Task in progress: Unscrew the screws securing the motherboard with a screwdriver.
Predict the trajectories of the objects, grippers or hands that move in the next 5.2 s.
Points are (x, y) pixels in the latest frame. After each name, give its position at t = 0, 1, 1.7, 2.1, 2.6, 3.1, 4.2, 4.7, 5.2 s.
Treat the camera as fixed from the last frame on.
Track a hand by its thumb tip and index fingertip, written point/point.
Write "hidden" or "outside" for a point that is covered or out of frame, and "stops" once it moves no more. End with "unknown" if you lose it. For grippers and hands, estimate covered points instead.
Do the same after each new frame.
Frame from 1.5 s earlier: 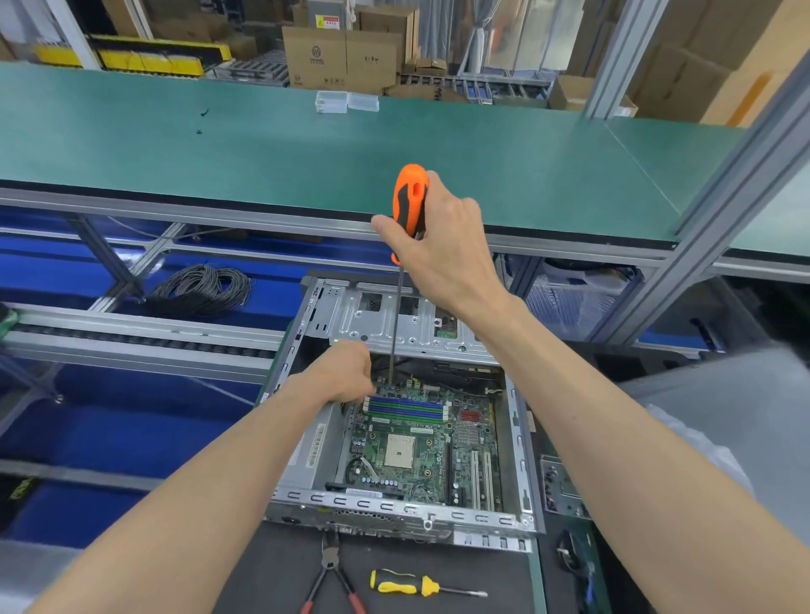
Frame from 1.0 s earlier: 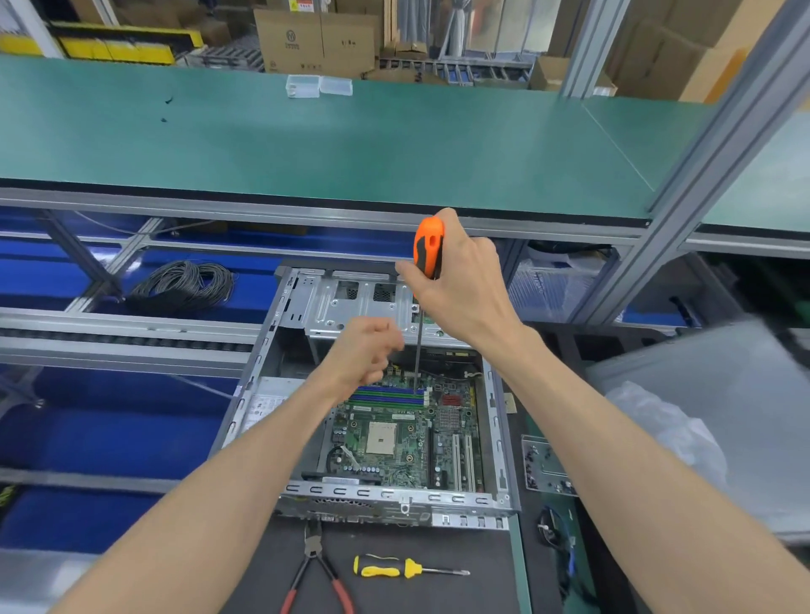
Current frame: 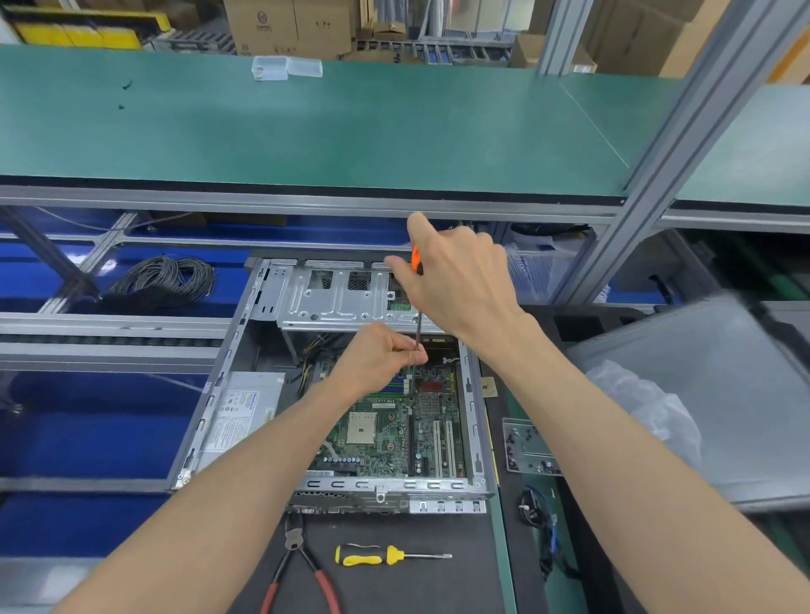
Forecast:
left hand: (421, 354)/(422, 353) (441, 305)/(429, 302) (444, 296)/(436, 286) (442, 293)/(430, 296) (441, 308)/(425, 307) (433, 310)/(409, 313) (434, 307)/(428, 300) (453, 314)/(426, 289) (409, 400)/(416, 378)
right hand: (392, 249)/(421, 238) (384, 272)/(398, 269) (412, 248)/(428, 249) (397, 259)/(420, 253) (408, 268)/(417, 261) (413, 292)/(408, 279) (427, 280)/(403, 269) (407, 265)/(406, 251) (416, 262)/(419, 255)

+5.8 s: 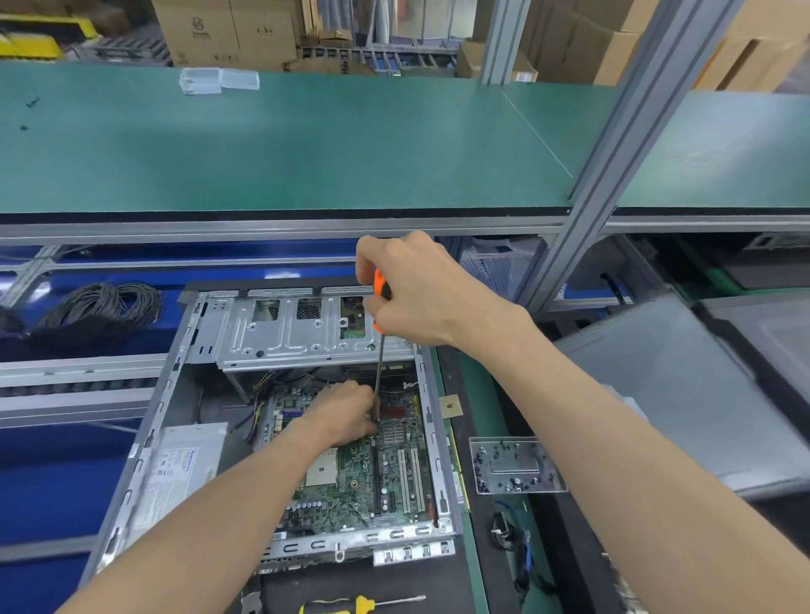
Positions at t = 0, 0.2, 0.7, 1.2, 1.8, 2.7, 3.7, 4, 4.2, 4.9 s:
long orange and black screwdriver: (381, 323) (383, 316) (400, 317) (388, 308) (384, 318) (377, 306) (406, 326) (407, 327) (409, 327) (415, 328)
left hand: (377, 426)/(371, 410) (377, 424)/(371, 410) (368, 416)/(369, 410) (386, 418)/(355, 431) (331, 385)/(332, 407) (346, 415)/(352, 418) (415, 401)/(415, 393) stops
right hand: (379, 294)/(367, 277) (382, 280)/(370, 264) (392, 276)/(387, 259) (385, 260)/(381, 247) (378, 282)/(378, 271) (374, 254)/(377, 246) (404, 300)/(408, 283) (405, 296)/(409, 280) (405, 295)/(411, 279) (400, 286)/(411, 278)

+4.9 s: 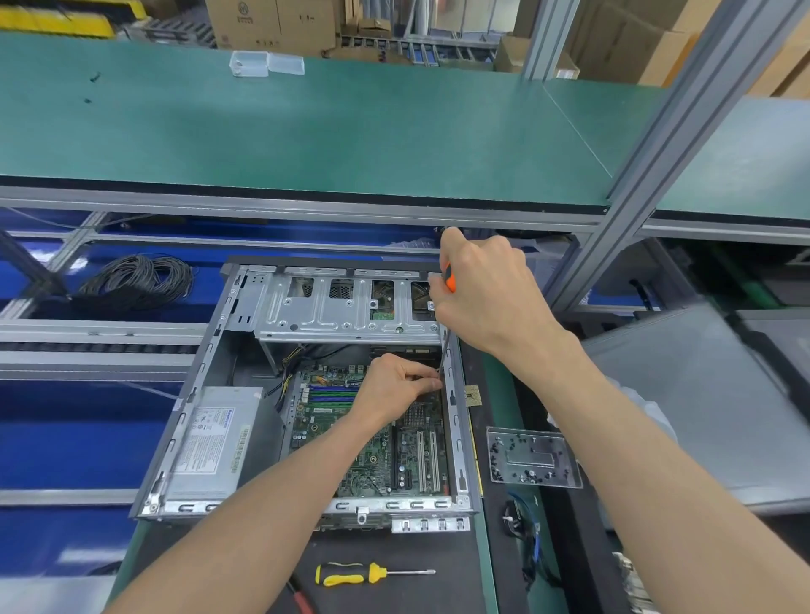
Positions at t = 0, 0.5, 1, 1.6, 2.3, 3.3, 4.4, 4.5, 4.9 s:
left hand: (440, 382)/(441, 374) (441, 380)/(440, 372) (440, 381)/(443, 375) (435, 342)/(435, 326) (477, 325)/(454, 322) (454, 320)/(452, 327) (451, 312)/(443, 320) (453, 314)/(445, 315) (457, 320)/(434, 324)
right hand: (438, 269)/(450, 262) (438, 272)/(447, 265) (424, 273)/(462, 270) (420, 307)/(411, 298) (423, 273)/(444, 265) (435, 305)/(438, 297) (415, 262)/(422, 257) (422, 278)/(413, 259) (412, 272)/(431, 258)

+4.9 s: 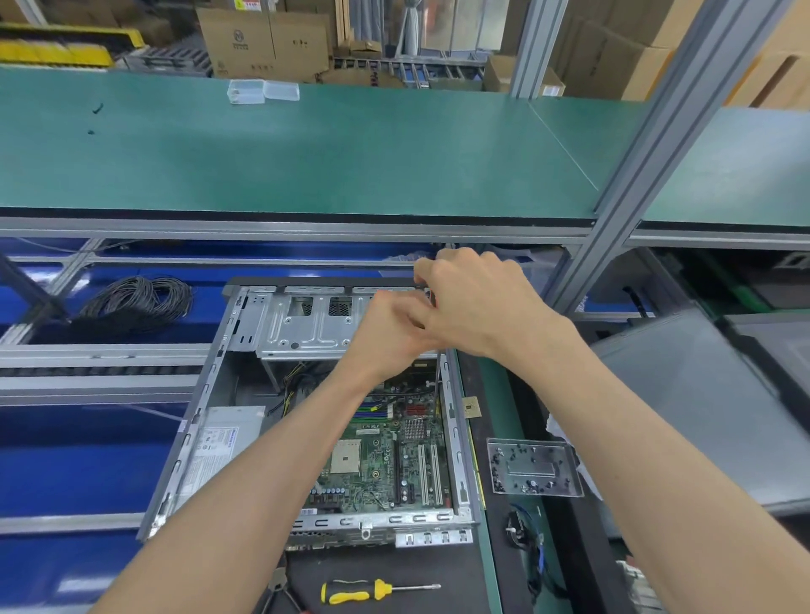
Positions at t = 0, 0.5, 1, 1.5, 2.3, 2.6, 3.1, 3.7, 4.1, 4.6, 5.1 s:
long orange and black screwdriver: (435, 320) (432, 319) (436, 321) (435, 327) (435, 329) (443, 324) (440, 330) (450, 294) (424, 310) (404, 329) (400, 329)
left hand: (452, 335)/(430, 339) (443, 338)/(438, 349) (447, 358)/(432, 337) (427, 423)/(418, 413) (435, 416)/(421, 405) (433, 414)/(422, 406) (438, 417)/(422, 412) (428, 438)/(411, 435) (350, 383)/(334, 386) (321, 361)/(319, 334) (331, 379)/(333, 393)
right hand: (407, 290)/(425, 276) (411, 324)/(393, 285) (413, 309)/(414, 291) (424, 294)/(433, 290) (432, 321)/(415, 308) (435, 298)/(432, 294) (442, 313)/(421, 305) (438, 255)/(438, 229) (412, 269)/(414, 249) (391, 294)/(397, 280) (386, 291)/(392, 279)

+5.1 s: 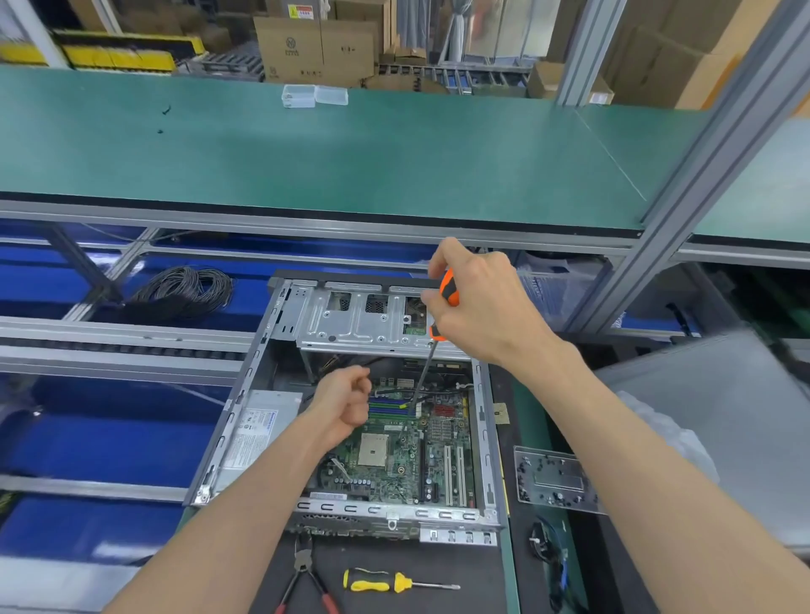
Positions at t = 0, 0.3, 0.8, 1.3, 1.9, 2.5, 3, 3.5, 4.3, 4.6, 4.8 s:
long orange and black screwdriver: (439, 327) (446, 306) (453, 299) (434, 347) (428, 350) (427, 345) (433, 347) (452, 294) (471, 278) (465, 315) (459, 280)
left hand: (365, 372)/(367, 386) (382, 413)/(377, 422) (383, 413)/(390, 411) (386, 423)/(377, 430) (388, 449)/(381, 461) (391, 441)/(384, 454) (387, 440)/(380, 454) (401, 420)/(396, 455) (384, 382)/(369, 392) (389, 381)/(365, 394) (381, 374)/(352, 399)
right hand: (428, 289)/(435, 277) (433, 261)/(443, 249) (440, 250)/(452, 236) (418, 308)/(425, 296) (413, 309)/(420, 301) (412, 304)/(418, 300) (417, 303)/(426, 300) (440, 244)/(453, 239) (441, 273)/(447, 324) (437, 309)/(449, 363) (434, 276)/(444, 336)

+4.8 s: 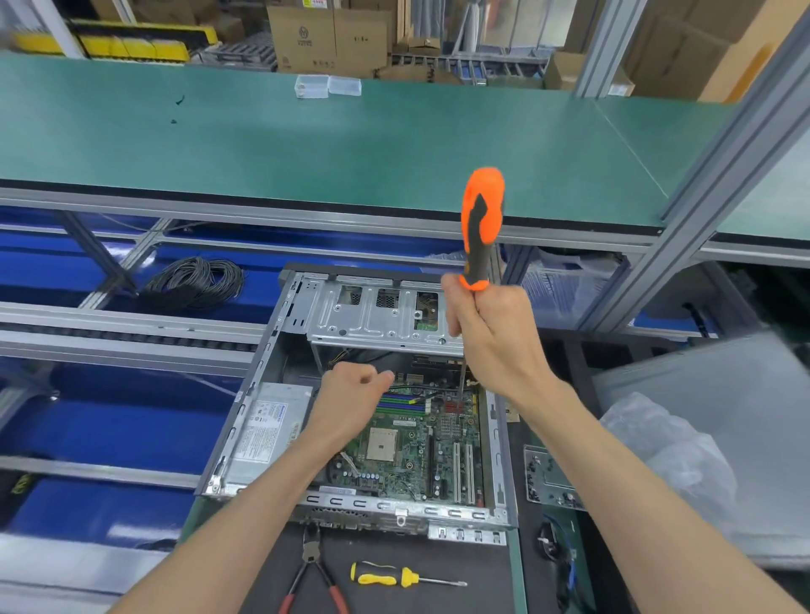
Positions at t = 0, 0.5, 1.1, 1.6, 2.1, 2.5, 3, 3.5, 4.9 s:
long orange and black screwdriver: (475, 279) (443, 329) (436, 319) (430, 296) (433, 286) (454, 295) (491, 318) (493, 319) (492, 376)
open computer case with motherboard: (375, 400) (375, 400) (375, 404) (377, 404) (381, 406) (384, 409) (382, 397) (382, 397) (351, 399)
left hand: (391, 371)/(362, 396) (374, 401)/(348, 440) (297, 465)/(282, 530) (286, 466)/(299, 504) (282, 468)/(296, 502) (294, 453)/(281, 491) (268, 410)/(250, 440) (269, 402)/(243, 426) (249, 350)/(214, 363)
right hand: (450, 274)/(457, 335) (430, 321)/(447, 330) (437, 310)/(440, 285) (434, 291)/(435, 278) (440, 283)/(440, 280) (458, 296)/(462, 302) (485, 320)/(492, 328) (490, 322)/(498, 332) (465, 374)/(488, 380)

